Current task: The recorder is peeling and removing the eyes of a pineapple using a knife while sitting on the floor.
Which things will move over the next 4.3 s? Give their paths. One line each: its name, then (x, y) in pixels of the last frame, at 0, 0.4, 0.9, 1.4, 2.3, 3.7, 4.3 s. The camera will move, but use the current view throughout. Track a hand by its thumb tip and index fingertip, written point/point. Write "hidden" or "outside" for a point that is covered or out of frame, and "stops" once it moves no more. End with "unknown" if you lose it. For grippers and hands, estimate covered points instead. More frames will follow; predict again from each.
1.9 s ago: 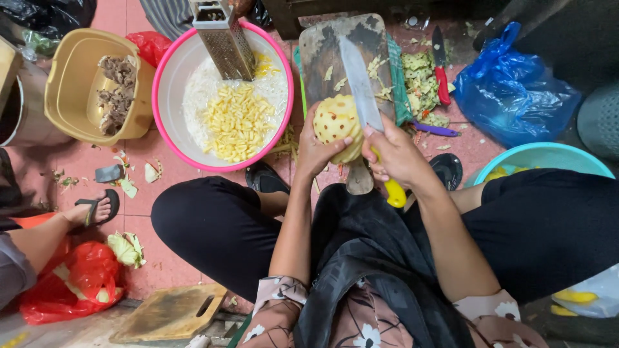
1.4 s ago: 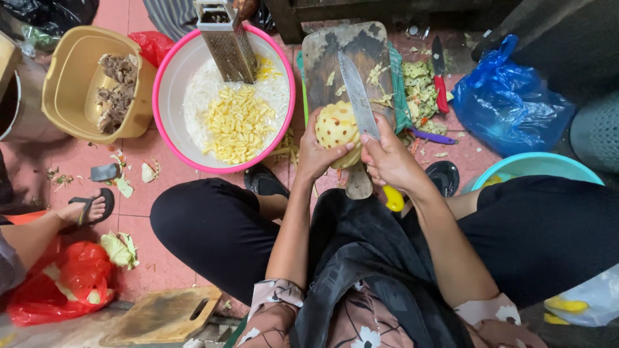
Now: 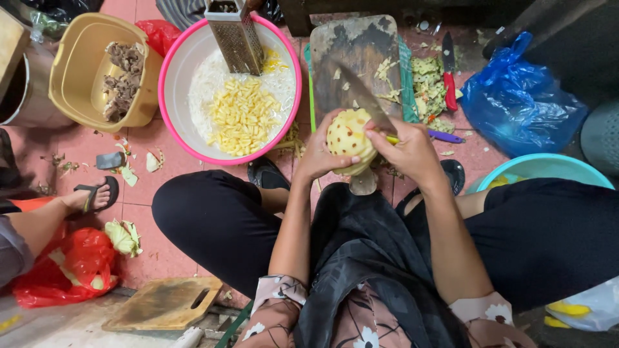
peeled pineapple: (351, 140) (341, 123) (344, 118) (354, 125) (346, 124) (332, 125) (331, 124)
large yellow-handled knife: (378, 118) (411, 108) (374, 108) (385, 110) (397, 96) (350, 141) (359, 130)
left hand: (357, 163)/(346, 111) (351, 130)/(324, 100) (323, 106)/(330, 119) (356, 134)/(338, 108) (312, 139)/(334, 112) (309, 129)/(314, 98) (317, 127)/(317, 95)
right hand: (366, 136)/(367, 130) (393, 123)/(418, 93) (354, 120)/(363, 104) (374, 123)/(375, 109) (371, 107)/(381, 97) (361, 157)/(359, 122) (359, 147)/(361, 120)

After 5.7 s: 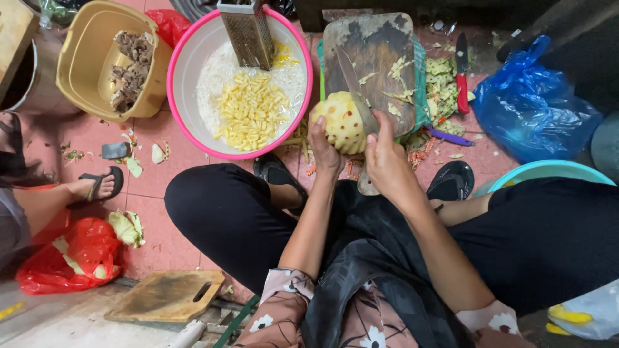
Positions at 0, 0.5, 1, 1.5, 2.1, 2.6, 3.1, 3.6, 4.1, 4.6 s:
large yellow-handled knife: (369, 124) (365, 123) (374, 127) (366, 140) (364, 141) (366, 126) (373, 130) (370, 131) (370, 132) (376, 134)
left hand: (319, 118)/(321, 100) (318, 117)/(319, 98) (321, 120)/(326, 97) (302, 114)/(322, 101) (299, 113)/(322, 101) (308, 118)/(329, 103) (319, 116)/(340, 106) (313, 115)/(332, 105) (310, 116)/(323, 103) (320, 118)/(322, 101)
right hand: (374, 140)/(375, 112) (371, 142)/(370, 113) (386, 150)/(385, 113) (376, 154)/(372, 117) (373, 157)/(368, 120) (370, 144)/(377, 107) (376, 144)/(376, 106) (375, 133)/(373, 107) (371, 141)/(375, 106) (383, 133)/(377, 100)

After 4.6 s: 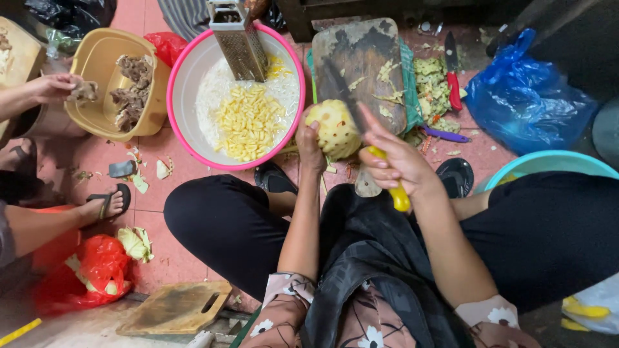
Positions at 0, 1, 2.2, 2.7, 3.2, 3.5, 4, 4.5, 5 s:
peeled pineapple: (334, 129) (315, 119) (331, 131) (330, 133) (325, 127) (325, 128) (333, 131) (337, 133) (337, 136)
large yellow-handled knife: (365, 133) (332, 138) (362, 141) (362, 143) (352, 145) (349, 140) (349, 130) (348, 122) (380, 113)
left hand: (312, 121)/(314, 105) (280, 120)/(298, 108) (315, 120)/(319, 103) (316, 121)/(318, 106) (308, 116)/(308, 103) (309, 116)/(309, 102) (323, 121)/(323, 105) (330, 123)/(328, 110) (320, 120)/(326, 109)
right hand: (370, 131)/(363, 101) (349, 166)/(331, 137) (369, 154)/(356, 118) (368, 150)/(362, 116) (365, 155)/(367, 119) (363, 152)/(358, 117) (358, 147)/(357, 115) (359, 142)/(359, 118) (385, 127)/(384, 104)

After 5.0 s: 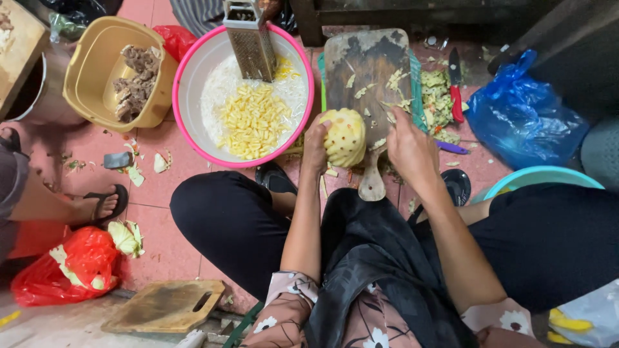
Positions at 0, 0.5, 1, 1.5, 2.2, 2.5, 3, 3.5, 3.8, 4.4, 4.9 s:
peeled pineapple: (343, 137) (335, 128) (336, 134) (335, 133) (333, 132) (333, 134) (332, 130) stops
large yellow-handled knife: (388, 116) (362, 140) (367, 145) (359, 140) (352, 130) (353, 134) (350, 130) (365, 129) (365, 133) (357, 128) (356, 131)
left hand: (328, 121)/(334, 111) (310, 114)/(322, 112) (317, 118)/(319, 114) (315, 122)/(320, 118) (313, 126)/(320, 124) (314, 123)/(322, 122) (313, 122)/(318, 120) (309, 118)/(314, 113) (312, 120)/(313, 111) (317, 123)/(311, 110) (324, 124)/(314, 108)
right hand: (393, 131)/(392, 108) (369, 153)/(366, 120) (373, 154)/(364, 120) (363, 151)/(360, 120) (350, 141)/(353, 105) (353, 142)/(348, 109) (351, 139)/(352, 109) (371, 145)/(374, 111) (368, 148)/(371, 118) (365, 152)/(362, 120) (366, 144)/(361, 114)

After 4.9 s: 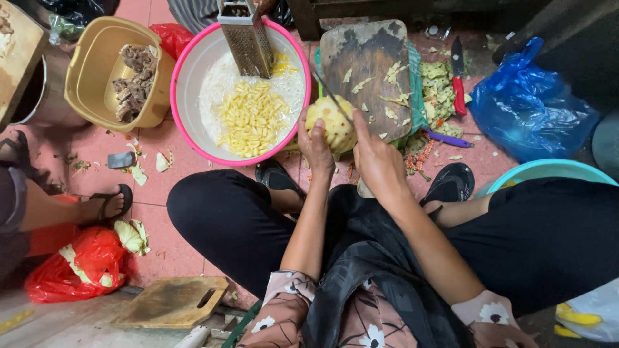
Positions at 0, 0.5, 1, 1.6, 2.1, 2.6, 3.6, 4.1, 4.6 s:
peeled pineapple: (332, 124) (333, 123) (342, 129) (329, 122) (326, 122) (326, 126) (340, 125) (345, 113) (352, 116)
large yellow-handled knife: (354, 127) (359, 116) (372, 116) (343, 129) (347, 132) (347, 130) (374, 108) (397, 100) (405, 98)
left hand: (321, 120)/(311, 104) (310, 111)/(315, 104) (312, 112)/(326, 107) (298, 120)/(310, 111) (300, 121)/(305, 113) (307, 125)/(307, 116) (305, 120)/(323, 112) (300, 114)/(331, 101) (314, 108)/(346, 107)
right hand: (364, 140)/(358, 109) (363, 135)/(372, 100) (369, 125)/(373, 114) (347, 147)/(342, 115) (352, 146)/(349, 113) (345, 145)/(345, 112) (374, 122)/(378, 96) (370, 121)/(387, 101) (382, 115)/(399, 90)

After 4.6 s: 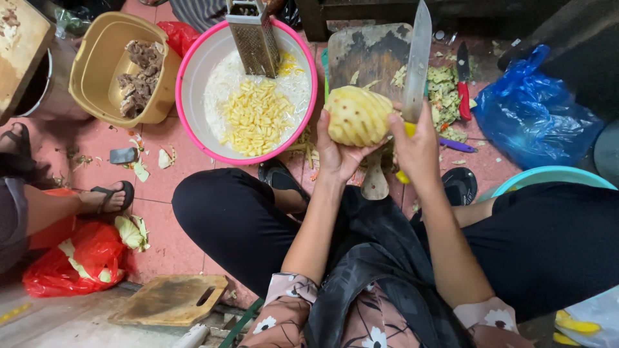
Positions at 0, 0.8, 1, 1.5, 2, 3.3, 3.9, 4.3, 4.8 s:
peeled pineapple: (359, 116) (352, 117) (350, 119) (351, 121) (349, 120) (350, 117) (347, 124) stops
large yellow-handled knife: (413, 99) (366, 125) (367, 124) (368, 122) (369, 124) (363, 124) (370, 118) (369, 133) (363, 137)
left hand: (320, 106)/(352, 107) (319, 106)/(343, 108) (321, 107)/(342, 110) (327, 108)/(347, 112) (323, 106)/(346, 110) (324, 107)/(343, 108) (325, 108)/(343, 115) (336, 113)/(336, 105) (333, 114)/(336, 112)
right hand: (389, 115)/(408, 90) (369, 141)/(372, 111) (368, 140)/(373, 109) (368, 135)/(373, 105) (370, 136)/(372, 112) (367, 141)/(370, 112) (383, 128)/(379, 102) (381, 142)/(381, 109) (374, 149)/(371, 119)

